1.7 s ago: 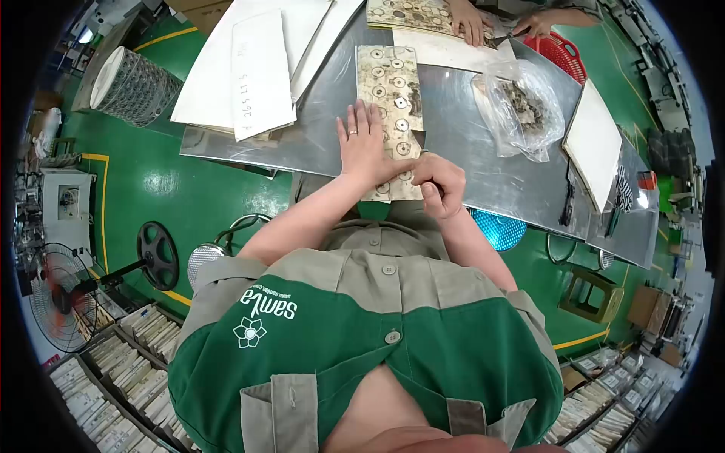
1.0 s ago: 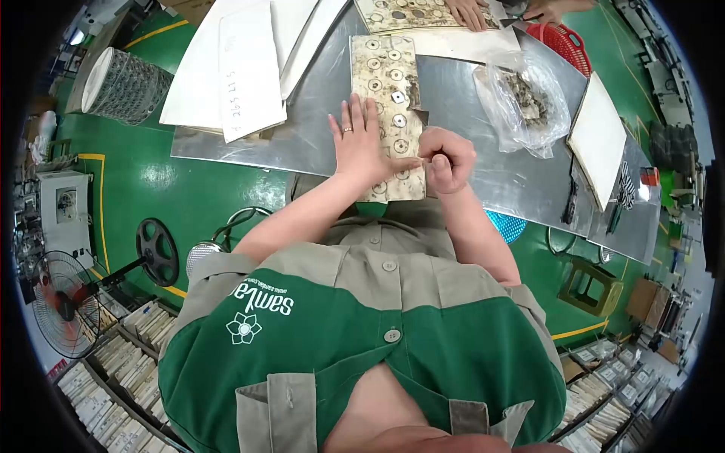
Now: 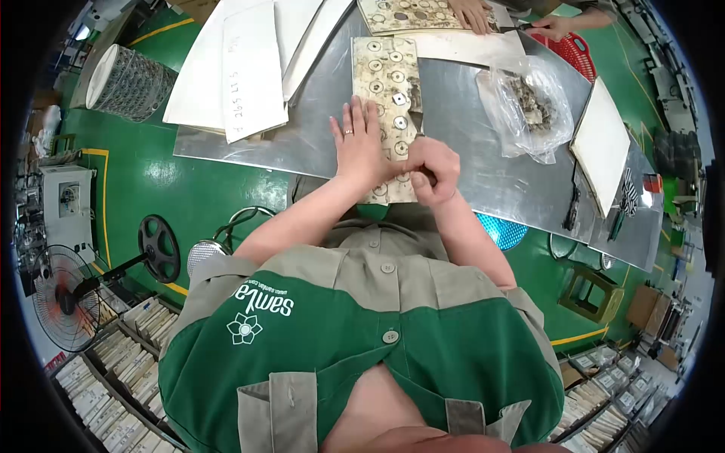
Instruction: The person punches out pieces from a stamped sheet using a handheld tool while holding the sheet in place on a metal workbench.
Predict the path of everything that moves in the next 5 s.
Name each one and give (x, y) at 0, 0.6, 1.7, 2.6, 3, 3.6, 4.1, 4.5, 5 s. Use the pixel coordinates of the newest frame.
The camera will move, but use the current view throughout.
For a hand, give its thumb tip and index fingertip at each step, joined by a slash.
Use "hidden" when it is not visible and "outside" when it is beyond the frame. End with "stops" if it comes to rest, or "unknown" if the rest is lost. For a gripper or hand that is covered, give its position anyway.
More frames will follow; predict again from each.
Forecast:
right hand: (407, 171)/(410, 171) (406, 159)/(409, 162) (411, 176)/(414, 174) (414, 189)/(415, 182) (403, 165)/(408, 164) (397, 161)/(404, 161) (410, 154)/(415, 157) (407, 184)/(412, 183) (410, 174)/(415, 172)

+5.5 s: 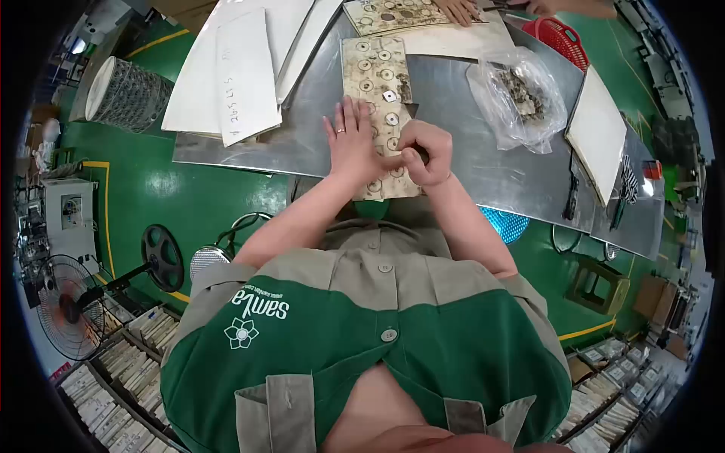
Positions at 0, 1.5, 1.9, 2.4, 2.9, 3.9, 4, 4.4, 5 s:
wooden-handled metal scraper: (413, 122) (406, 133) (408, 121) (438, 110) (415, 174) (381, 138) (370, 147) (375, 119) (378, 123)
left hand: (397, 159)/(358, 100) (395, 155)/(356, 98) (397, 158)/(356, 100) (395, 151)/(340, 98) (366, 149)/(346, 114) stops
right hand: (398, 153)/(403, 151) (387, 167)/(394, 168) (397, 148)/(400, 149) (499, 103)/(479, 106) (478, 183)/(443, 183) (370, 174)/(374, 177) (364, 182)/(368, 184) (361, 147)/(367, 150) (380, 153)/(381, 155)

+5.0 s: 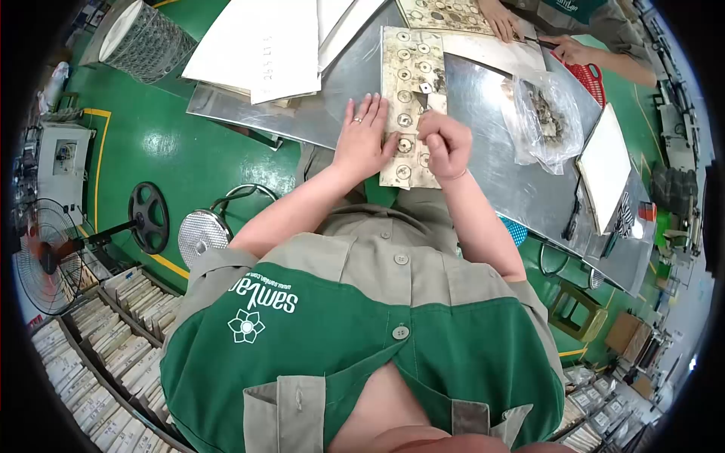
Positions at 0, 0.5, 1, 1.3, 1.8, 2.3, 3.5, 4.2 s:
wooden-handled metal scraper: (427, 111) (426, 92) (420, 108) (472, 139) (485, 150) (478, 156) (445, 128) (448, 115)
left hand: (396, 136)/(381, 100) (396, 137)/(383, 99) (397, 137)/(381, 100) (398, 136)/(383, 98) (405, 123)/(377, 85) (441, 147)/(407, 83) (412, 128)/(400, 82) (421, 138)/(400, 84)
right hand: (425, 139)/(422, 142) (408, 112)/(411, 118) (435, 113)/(428, 124) (537, 154)/(494, 154) (543, 151)/(519, 163) (520, 159)/(497, 176) (429, 160)/(434, 164) (440, 143)/(440, 149)

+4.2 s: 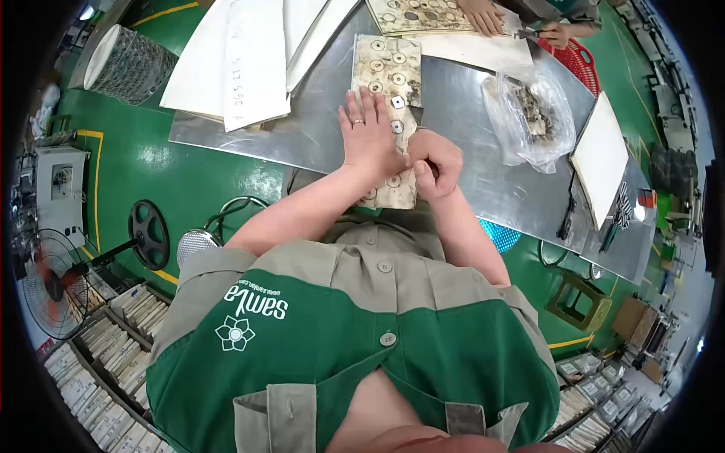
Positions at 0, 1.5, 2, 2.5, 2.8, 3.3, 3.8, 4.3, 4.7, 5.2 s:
wooden-handled metal scraper: (420, 129) (415, 138) (420, 147) (425, 148) (421, 153) (431, 143) (421, 125) (421, 123) (415, 143) (415, 137)
left hand: (400, 149)/(373, 95) (384, 123)/(374, 91) (396, 141)/(376, 94) (410, 148)/(373, 92) (412, 148)/(374, 92) (417, 151)/(375, 90) (393, 140)/(376, 93) (400, 142)/(376, 92) (391, 139)/(371, 92) (389, 117)/(376, 75)
right hand: (412, 161)/(413, 166) (380, 173)/(391, 175) (397, 180)/(404, 181) (402, 181)/(412, 182) (397, 206)/(416, 198) (414, 176)/(419, 180) (408, 158)/(412, 161) (418, 152)/(419, 162) (410, 172)/(408, 177) (404, 167)/(405, 174)

